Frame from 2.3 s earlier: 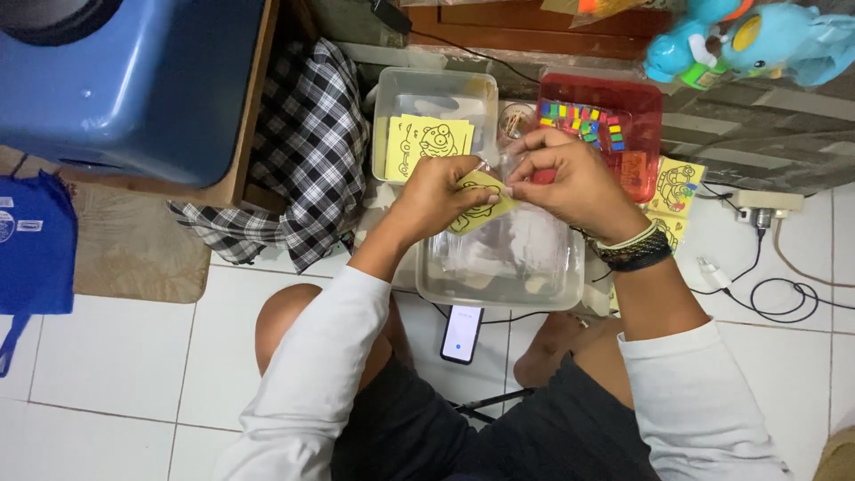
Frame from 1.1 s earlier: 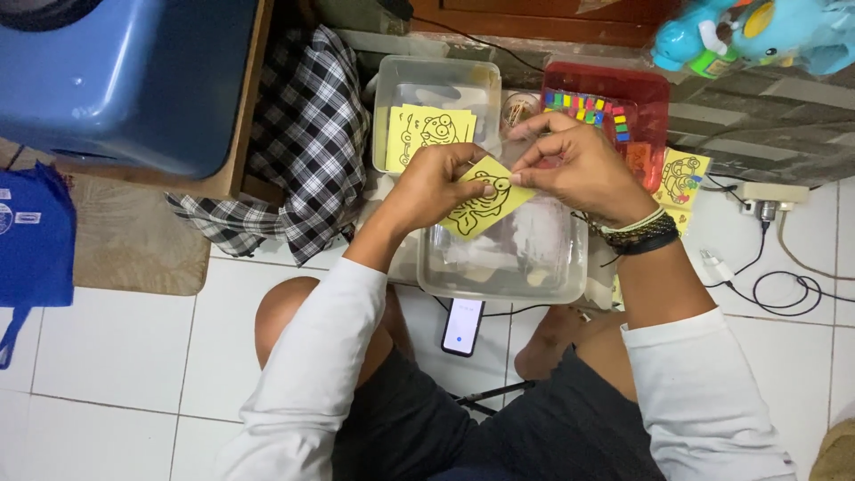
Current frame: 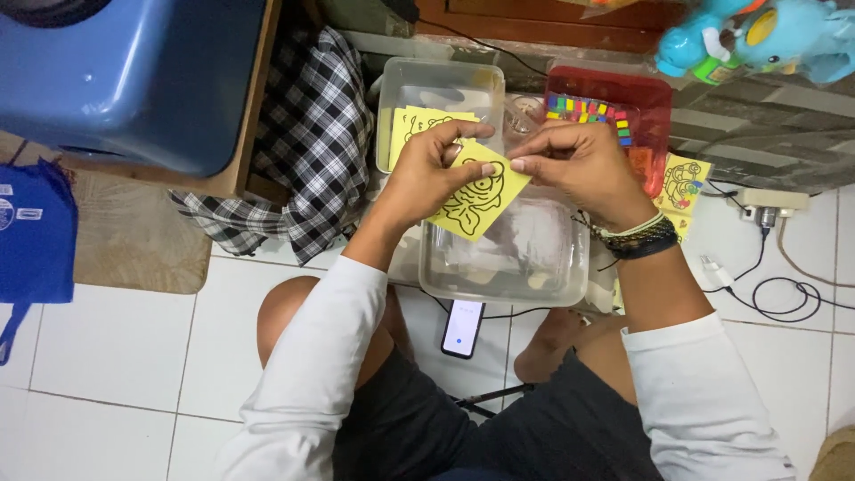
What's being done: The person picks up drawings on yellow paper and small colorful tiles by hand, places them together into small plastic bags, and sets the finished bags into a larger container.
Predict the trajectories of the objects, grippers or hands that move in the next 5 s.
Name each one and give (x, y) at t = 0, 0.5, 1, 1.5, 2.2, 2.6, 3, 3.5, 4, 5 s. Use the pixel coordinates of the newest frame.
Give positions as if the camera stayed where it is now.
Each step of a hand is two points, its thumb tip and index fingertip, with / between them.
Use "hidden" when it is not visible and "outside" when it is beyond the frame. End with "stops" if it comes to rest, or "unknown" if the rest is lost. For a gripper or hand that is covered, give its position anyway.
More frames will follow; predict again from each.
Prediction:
yellow card with fish drawing: (478, 190) (491, 122) (468, 115) (442, 97) (439, 103) (463, 110) (479, 118) (486, 123) (494, 127) (491, 121)
small clear plastic bag: (492, 171) (513, 109) (494, 106) (469, 85) (467, 85) (492, 97) (509, 109) (513, 116) (521, 120) (519, 113)
strip of colorful tiles: hidden hidden hidden hidden (589, 140) (617, 96) (596, 109) (559, 129) (528, 135) (492, 149)
left hand: (485, 170)/(487, 129) (474, 141)/(466, 122) (451, 121)/(444, 117) (422, 101)/(420, 94) (423, 109)/(419, 95) (441, 118)/(438, 109) (459, 123)/(458, 112) (471, 129)/(468, 112) (475, 133)/(475, 115) (469, 126)/(469, 114)
right hand: (517, 169)/(518, 154) (552, 112)/(556, 105) (533, 121)/(543, 125) (591, 137)/(586, 139) (604, 145)/(598, 136) (647, 96)/(648, 76) (624, 106)/(625, 90) (582, 126)/(588, 108) (552, 130)/(568, 113) (543, 151)/(529, 137)

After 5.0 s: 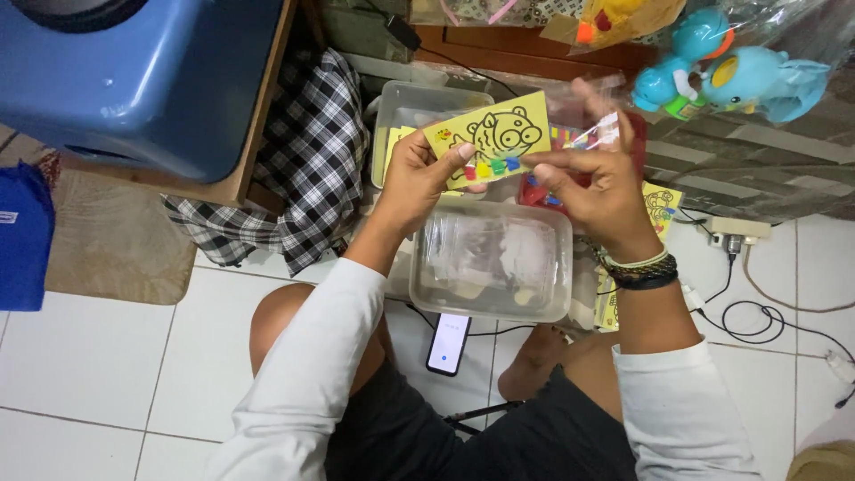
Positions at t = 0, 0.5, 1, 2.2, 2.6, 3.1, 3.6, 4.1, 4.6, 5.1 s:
yellow card with fish drawing: (490, 142) (493, 132) (422, 94) (422, 97) (422, 97) (438, 112) (476, 146) (491, 155) (480, 152) (474, 140)
small clear plastic bag: (517, 135) (520, 122) (443, 81) (442, 86) (441, 84) (462, 97) (503, 134) (516, 148) (507, 146) (500, 134)
strip of colorful tiles: (492, 167) (496, 167) (431, 124) (431, 132) (429, 132) (444, 143) (477, 173) (485, 184) (481, 180) (478, 170)
thin wooden stick: hidden hidden hidden hidden hidden (608, 97) (565, 144) (523, 146) hidden hidden
left hand: (470, 145)/(470, 134) (472, 143)/(483, 139) (402, 104)/(410, 100) (404, 111)/(411, 108) (403, 111)/(411, 112) (422, 124)/(428, 121) (461, 146)/(460, 145) (470, 159)/(470, 156) (485, 161)/(471, 152) (480, 153)/(463, 142)
right hand: (540, 169)/(527, 157) (547, 145)/(544, 142) (548, 112)/(547, 101) (521, 140)/(514, 140) (517, 133)/(523, 132) (642, 98)/(652, 102) (586, 135)/(589, 139) (536, 154)/(547, 143) (525, 142)/(524, 141) (547, 149)/(561, 118)

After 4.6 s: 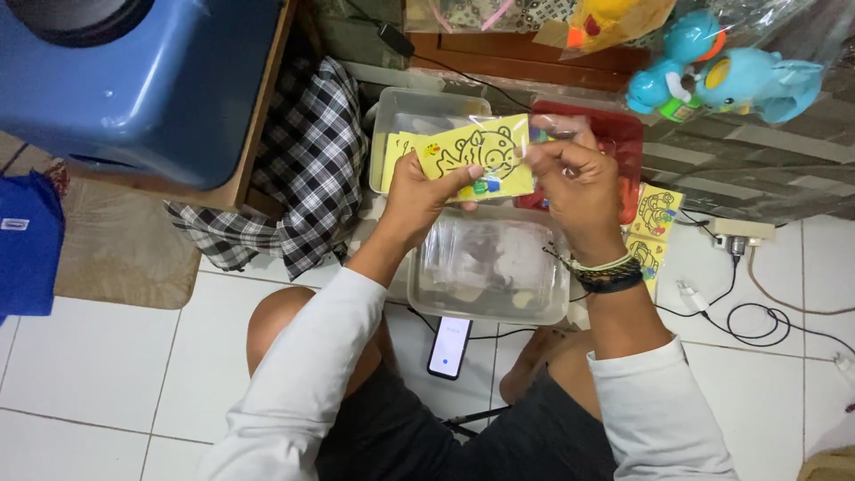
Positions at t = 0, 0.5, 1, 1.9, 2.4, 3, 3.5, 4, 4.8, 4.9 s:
yellow card with fish drawing: (473, 160) (467, 149) (465, 148) (469, 154) (463, 143) (488, 199) (479, 200) stops
small clear plastic bag: (498, 155) (491, 144) (491, 139) (494, 145) (489, 126) (496, 179) stops
strip of colorful tiles: (474, 188) (471, 178) (470, 177) (475, 181) (472, 173) (505, 217) (492, 217) stops
left hand: (478, 169)/(465, 161) (473, 162)/(456, 152) (467, 164)/(464, 153) (475, 164)/(462, 157) (470, 158)/(454, 150) (479, 179)/(471, 139) (483, 175)/(486, 164) (474, 158)/(483, 172) (480, 192)/(493, 169) (480, 190)/(493, 170)
right hand: (514, 151)/(514, 150) (536, 158)/(550, 127) (509, 182)/(518, 148) (495, 179)/(491, 156) (549, 144)/(570, 118) (518, 182)/(521, 181) (518, 167)/(516, 171) (513, 163)/(510, 174) (521, 157)/(517, 169) (520, 159)/(517, 168)

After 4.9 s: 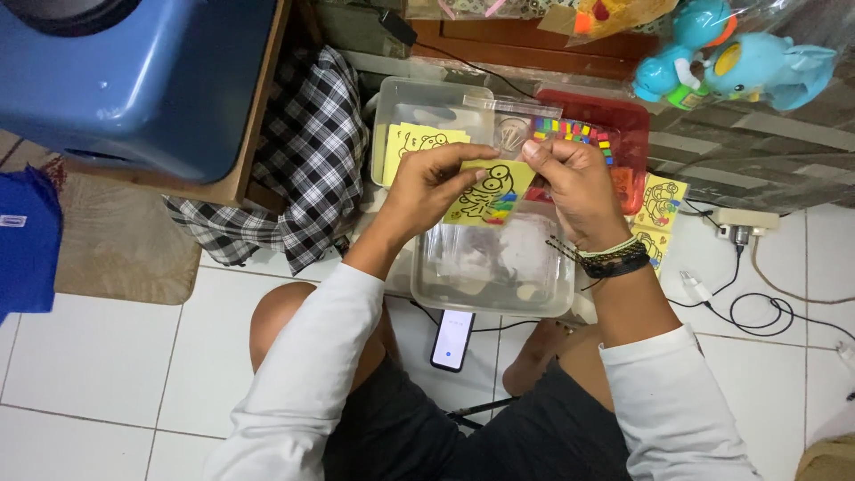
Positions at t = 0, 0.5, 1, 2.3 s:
yellow card with fish drawing: (488, 192) (478, 177) (481, 175) (488, 174)
small clear plastic bag: (497, 166) (487, 152) (484, 168) (488, 170)
strip of colorful tiles: (500, 208) (496, 193) (492, 185) (510, 192)
left hand: (485, 177)/(499, 156) (474, 160)/(484, 136) (474, 164)/(484, 145) (462, 154)/(462, 137)
right hand: (527, 145)/(523, 155) (510, 162)/(516, 137) (518, 160)/(522, 143) (511, 159)/(520, 153)

